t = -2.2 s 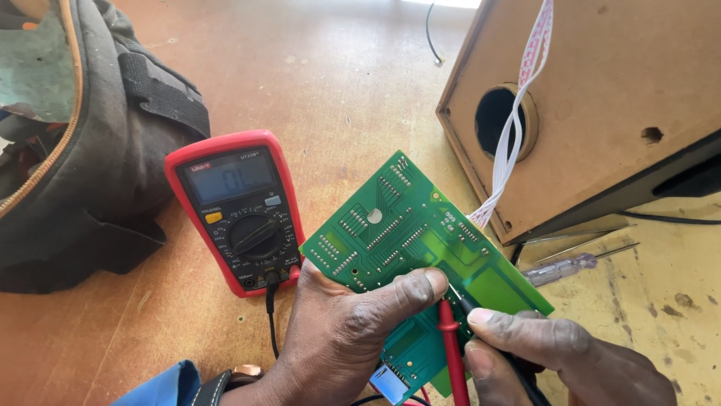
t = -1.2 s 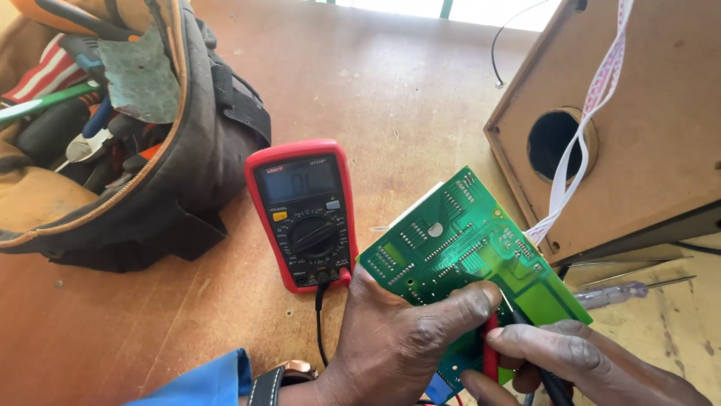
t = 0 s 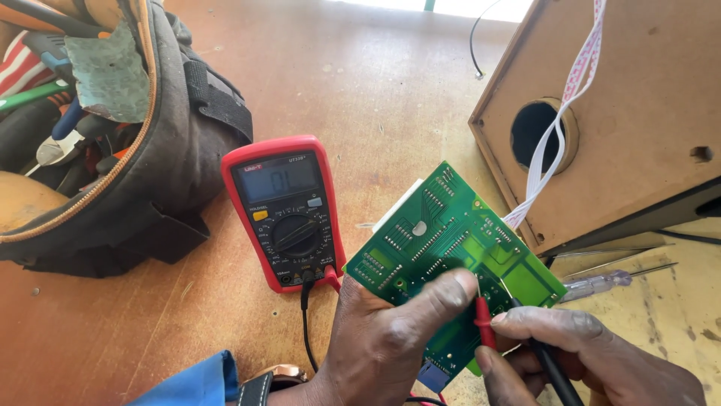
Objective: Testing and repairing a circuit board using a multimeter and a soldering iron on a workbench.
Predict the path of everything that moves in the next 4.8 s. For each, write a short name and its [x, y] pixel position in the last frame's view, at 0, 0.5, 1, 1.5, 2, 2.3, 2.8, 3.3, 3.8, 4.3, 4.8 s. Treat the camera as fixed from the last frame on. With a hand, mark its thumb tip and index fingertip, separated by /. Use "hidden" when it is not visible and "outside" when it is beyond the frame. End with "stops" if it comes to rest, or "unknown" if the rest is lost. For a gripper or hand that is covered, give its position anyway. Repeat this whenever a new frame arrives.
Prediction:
red multimeter probe: [484, 323] [478, 324] [475, 327] [480, 343] [481, 343] [480, 343] [479, 342] [476, 343] [478, 325] stops
black multimeter probe: [532, 336] [527, 337] [526, 336] [528, 327] [521, 324] [520, 323] [518, 324] [515, 330] [519, 334] stops
left hand: [466, 275]/[474, 250] [478, 280]/[462, 262] [474, 278]/[460, 263] [478, 280]/[469, 255] [481, 283]/[470, 261] [480, 283]/[469, 262] [481, 283]/[473, 257] [479, 282]/[469, 261] [462, 255]/[467, 242] [469, 283]/[462, 278] [475, 284]/[463, 274]
right hand: [471, 368]/[484, 314] [470, 345]/[481, 317] [461, 343]/[487, 309] [538, 352]/[533, 306] [520, 344]/[518, 302] [518, 341]/[517, 302] [517, 338]/[515, 302] [496, 336]/[495, 308] [460, 353]/[477, 321] [465, 348]/[482, 318] [466, 352]/[481, 315]

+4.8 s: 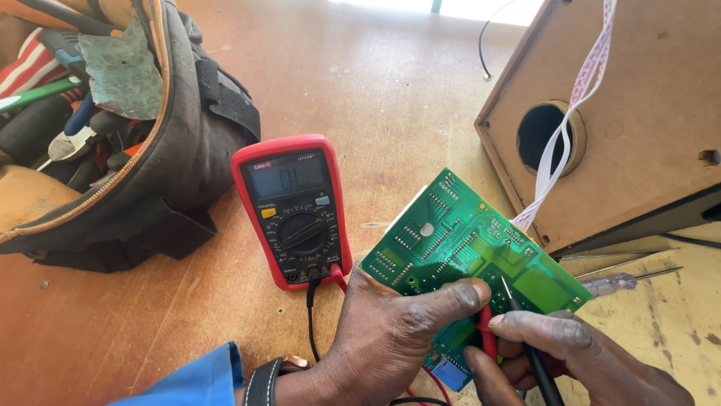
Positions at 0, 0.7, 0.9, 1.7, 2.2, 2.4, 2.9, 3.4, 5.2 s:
green circuit board: [466, 266] [470, 266] [471, 266] [473, 267] [472, 267] [472, 267] [473, 267] [472, 269] [484, 285]
red multimeter probe: [487, 332] [489, 336] [492, 338] [493, 350] [492, 351] [492, 350] [492, 350] [490, 350] hidden
left hand: [484, 285]/[472, 275] [491, 291]/[482, 269] [493, 291]/[488, 265] [499, 301]/[494, 252] [497, 299]/[489, 252] [495, 299]/[488, 255] [493, 299]/[484, 262] [493, 300]/[487, 260] [467, 266]/[470, 277]
right hand: [473, 353]/[489, 316] [475, 358]/[489, 312] [480, 358]/[505, 300] [534, 356]/[537, 308] [528, 349]/[527, 307] [528, 349]/[524, 307] [528, 352]/[523, 307] [528, 346]/[520, 306] outside

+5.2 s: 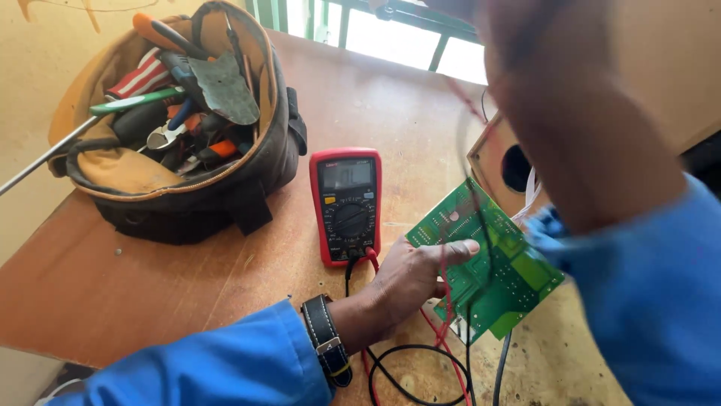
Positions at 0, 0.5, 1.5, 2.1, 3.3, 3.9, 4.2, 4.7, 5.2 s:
green circuit board: [487, 262] [487, 271] [516, 268] [523, 276] [543, 250] [532, 281] [522, 274] [579, 267] [579, 267]
black multimeter probe: hidden [403, 160] [403, 180] stops
thin solder wire: hidden hidden hidden [614, 278] hidden [603, 248] [612, 249] [622, 258] [642, 304]
left hand: [479, 244]/[475, 259] [501, 275]/[481, 263] [501, 311]/[486, 320] [435, 302]/[428, 303] [473, 210]/[480, 203] [496, 297]/[496, 283] [464, 294]/[451, 292] [604, 320]/[605, 241] [702, 343]/[653, 322]
right hand: outside [421, 141]/[406, 103] [590, 280]/[573, 276] [611, 285]/[592, 273] [564, 284]/[544, 273] [603, 274]/[586, 269] [620, 256]/[619, 260] [631, 277]/[630, 288] [641, 311]/[635, 343]

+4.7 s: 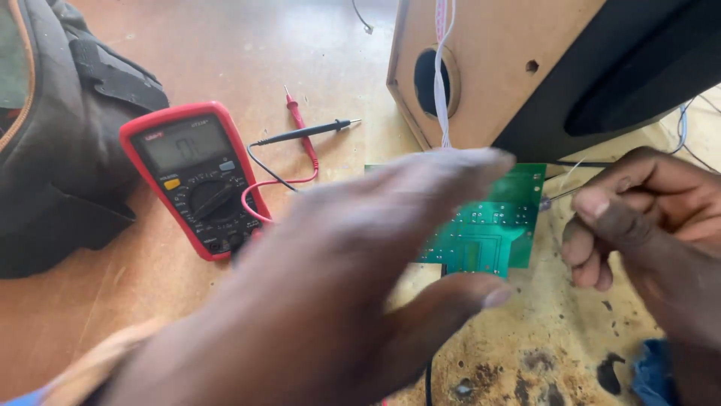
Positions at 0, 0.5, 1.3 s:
thin solder wire: [569, 173] [579, 238] hidden
left hand: [496, 287]/[506, 161] [653, 292]/[592, 262] [539, 289]/[565, 304]
right hand: [581, 195]/[582, 209] [582, 245]/[580, 287] [703, 281]/[652, 302]

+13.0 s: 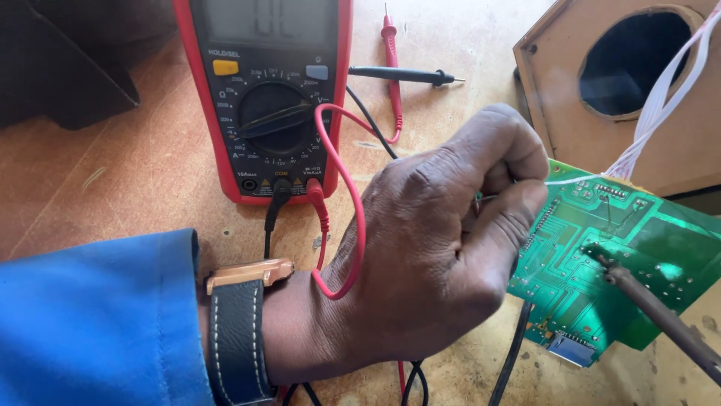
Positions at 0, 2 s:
left hand: [530, 188]/[524, 198] [584, 222]/[520, 95]

